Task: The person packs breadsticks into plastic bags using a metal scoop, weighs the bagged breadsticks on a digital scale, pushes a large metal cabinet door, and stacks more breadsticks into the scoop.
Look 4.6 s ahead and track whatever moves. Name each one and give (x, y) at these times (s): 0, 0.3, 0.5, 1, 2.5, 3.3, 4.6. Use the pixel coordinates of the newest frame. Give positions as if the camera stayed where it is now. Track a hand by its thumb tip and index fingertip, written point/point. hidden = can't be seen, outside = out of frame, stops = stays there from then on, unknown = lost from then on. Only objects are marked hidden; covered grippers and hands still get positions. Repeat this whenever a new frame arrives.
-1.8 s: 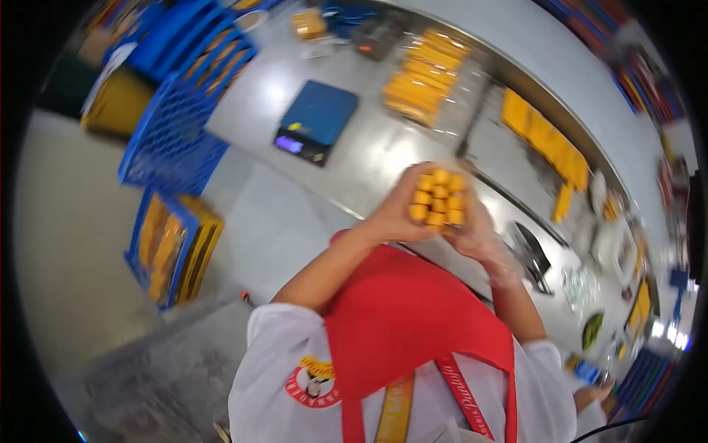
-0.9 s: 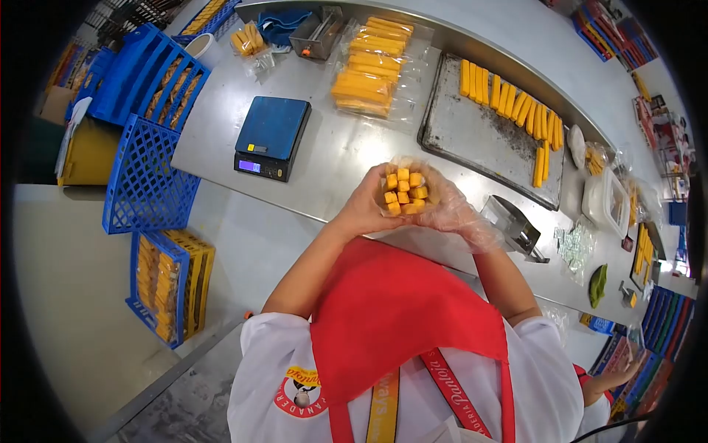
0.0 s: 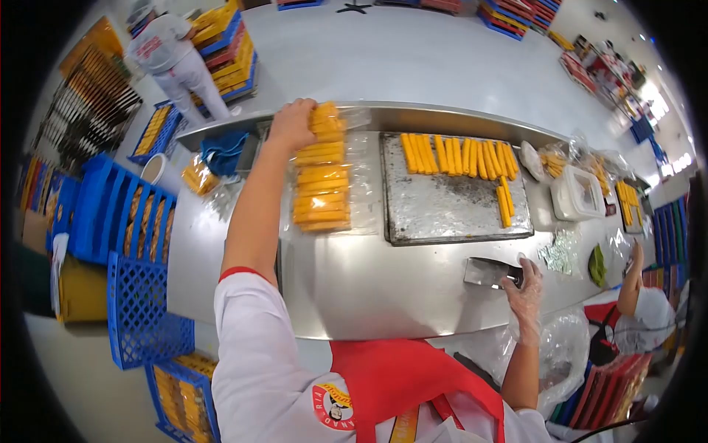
metal scoop: (493, 274) (493, 274) (476, 276) (377, 273) (425, 291) (445, 289) (444, 287)
bunch of breadsticks: (417, 154) (417, 154) (417, 154) (417, 154) (439, 218) (441, 286) (444, 288)
left hand: (312, 137)/(314, 108) (318, 141)/(318, 103) (341, 154)/(342, 112) (393, 289)/(359, 258) (421, 311)/(432, 276) (430, 309)/(432, 277) (434, 306)/(441, 270)
right hand: (505, 281)/(521, 257) (513, 274)/(525, 258) (497, 276)/(497, 268) (428, 210)/(432, 202) (449, 241)/(461, 220) (459, 277)/(459, 277) (502, 214)/(512, 203)

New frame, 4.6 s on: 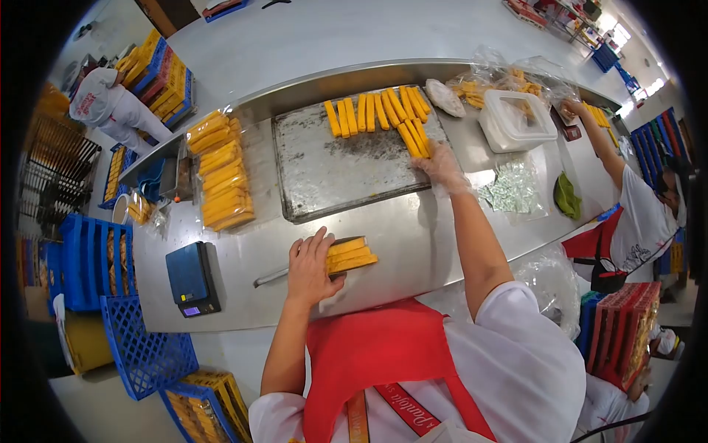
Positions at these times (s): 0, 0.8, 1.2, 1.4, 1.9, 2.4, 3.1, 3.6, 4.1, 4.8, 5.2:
metal scoop: (341, 257) (345, 253) (335, 254) (336, 255) (339, 256) (340, 256) (347, 248) (359, 241) (374, 235) (380, 234) (380, 234)
bunch of breadsticks: (415, 140) (347, 257) (338, 255) (336, 255) (336, 254) (334, 257) hidden hidden hidden hidden hidden
bunch of breadsticks: (345, 116) (345, 116) (345, 116) (345, 116) (343, 111) (354, 176) (350, 247) (361, 242) (375, 236) (382, 233) (383, 232)
left hand: (341, 278)/(333, 239) (342, 274)/(329, 237) (337, 273)/(314, 238) (338, 271)/(312, 235) (344, 273)/(319, 234) (341, 272)/(313, 232) (362, 266)/(326, 224) (366, 256)/(341, 220) (377, 252)/(356, 213) (370, 243)/(367, 222) (367, 243)/(364, 224)
right hand: (411, 162)/(426, 147) (365, 265)/(357, 229) (366, 251)/(365, 242) (366, 239)/(364, 234) (326, 125)/(345, 114) (365, 190)/(363, 169) (364, 248)/(374, 212) (483, 210)/(484, 205) (478, 187)/(479, 186) (449, 203)/(447, 204) (396, 223)/(405, 227)

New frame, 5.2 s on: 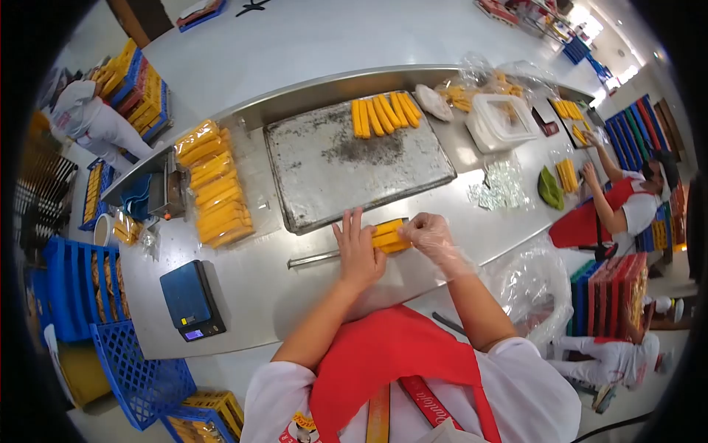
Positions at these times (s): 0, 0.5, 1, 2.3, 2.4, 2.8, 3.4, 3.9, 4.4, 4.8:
single breadstick: (392, 233) (405, 174) stops
small clear plastic bag: hidden hidden hidden hidden hidden hidden hidden (534, 316) (539, 276) (515, 293)
left hand: (376, 248)/(371, 230) (374, 250)/(373, 230) (374, 250)/(372, 230) (300, 244)/(297, 244) (291, 233)/(286, 232) (400, 253)/(391, 258) (463, 314)/(459, 315) (499, 309)/(498, 293) (525, 306)/(523, 287) (510, 318)/(512, 305)
right hand: (403, 226)/(411, 230) (393, 138)/(399, 135) (396, 129)/(398, 122) (533, 253)/(531, 254) (549, 275)/(547, 277) (507, 314)/(511, 316) (501, 309)/(497, 313) (546, 301)/(544, 302) (543, 279)/(541, 281) (517, 275)/(517, 279)

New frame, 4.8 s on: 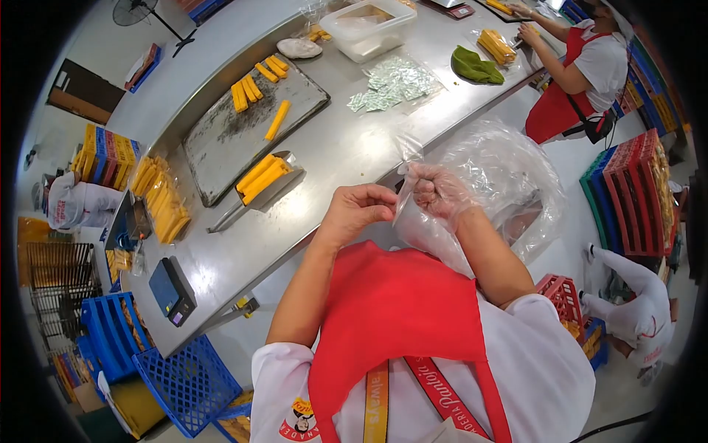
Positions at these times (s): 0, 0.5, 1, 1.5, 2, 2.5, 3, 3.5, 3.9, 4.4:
metal scoop: (268, 181) (268, 181) (268, 181) (268, 181) (268, 181) (266, 176) (274, 167) (298, 190) (273, 206) (265, 200)
bunch of breadsticks: hidden hidden hidden hidden hidden hidden hidden (296, 195) (273, 210) hidden
bunch of breadsticks: (262, 178) (262, 178) (262, 178) (262, 178) (262, 178) (263, 174) (273, 165) (301, 189) (279, 203) (268, 198)
small clear plastic bag: (406, 183) (387, 188) (379, 200) (371, 210) (258, 242) (190, 271) (214, 224) (225, 229) (233, 217) (257, 204)
left hand: (391, 215)/(394, 199) (374, 194)/(364, 187) (353, 206)/(358, 185) (357, 228)/(357, 191) (209, 294)/(195, 255) (173, 285)/(160, 255) (202, 235)/(199, 210) (226, 233)/(222, 204) (243, 227)/(239, 194) (255, 217)/(244, 179)
right hand: (414, 163)/(415, 168) (400, 176)/(414, 186) (398, 206)/(406, 207) (354, 190)/(367, 195) (283, 209)/(287, 217) (240, 194)/(239, 210) (245, 178)/(239, 195) (324, 188)/(328, 198) (300, 203)/(311, 210) (321, 177)/(317, 165)

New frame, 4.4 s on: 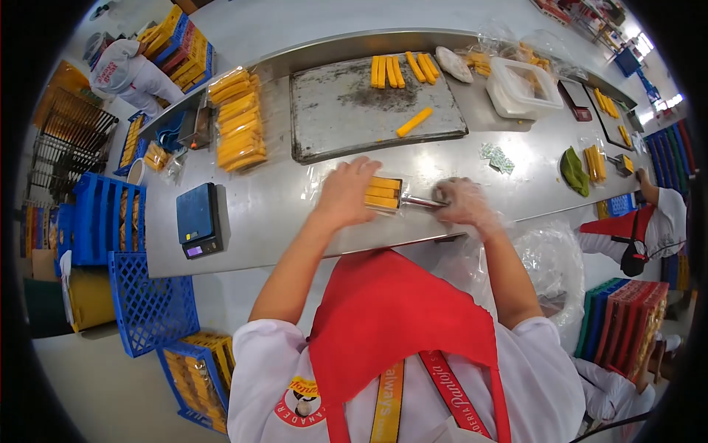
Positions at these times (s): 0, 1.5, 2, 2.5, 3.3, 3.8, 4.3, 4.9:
metal scoop: (376, 194) (407, 195) stops
bunch of breadsticks: (379, 193) (193, 207) (190, 205) (186, 211) stops
small clear plastic bag: (360, 190) (195, 204) (191, 202) (187, 209) stops
handful of small sachets: hidden hidden (505, 165) (498, 154) (357, 183) (246, 216) (287, 225) (381, 151)
left hand: (369, 209)/(378, 166) (198, 210)/(183, 204) (212, 211)/(185, 183) (329, 268)/(306, 240) (268, 289)/(251, 270) (231, 310)/(217, 297) (237, 299)/(223, 284) (260, 269)/(249, 248)
right hand: (443, 206)/(441, 191) (443, 175)/(459, 184) (507, 169)/(513, 156) (504, 160)/(511, 159) (450, 105)/(454, 95) (241, 215)/(250, 212) (273, 217)/(285, 222) (378, 160)/(381, 158)

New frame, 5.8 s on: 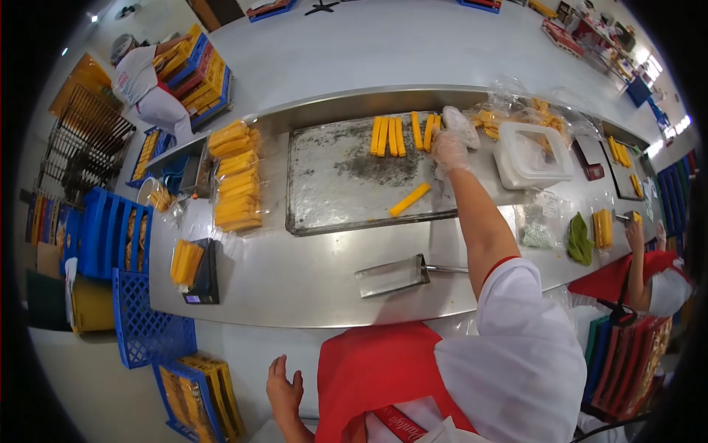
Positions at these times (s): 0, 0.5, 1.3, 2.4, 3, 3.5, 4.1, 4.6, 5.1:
short breadstick: (437, 127) (471, 114) hidden hidden hidden hidden hidden hidden hidden
clear bag of broken breadsticks: (488, 122) (488, 122) (490, 121) (536, 216) (526, 284) (517, 263) (505, 273) (515, 278) (509, 282)
left hand: (298, 373)/(283, 357) (308, 366)/(293, 348) (306, 376)/(295, 358) (332, 285)/(337, 260) (523, 288)/(524, 279) (517, 240)/(516, 244) (519, 261)/(519, 253) (544, 275)/(554, 258) (512, 282)/(534, 267)
right hand: (437, 138)/(438, 137) (481, 128)/(480, 125) (505, 98)/(514, 93) (662, 117)/(658, 114) (525, 332)/(541, 309) (574, 294)/(573, 291) (562, 286)/(555, 284) (565, 282)/(552, 282) (556, 209)/(569, 192)

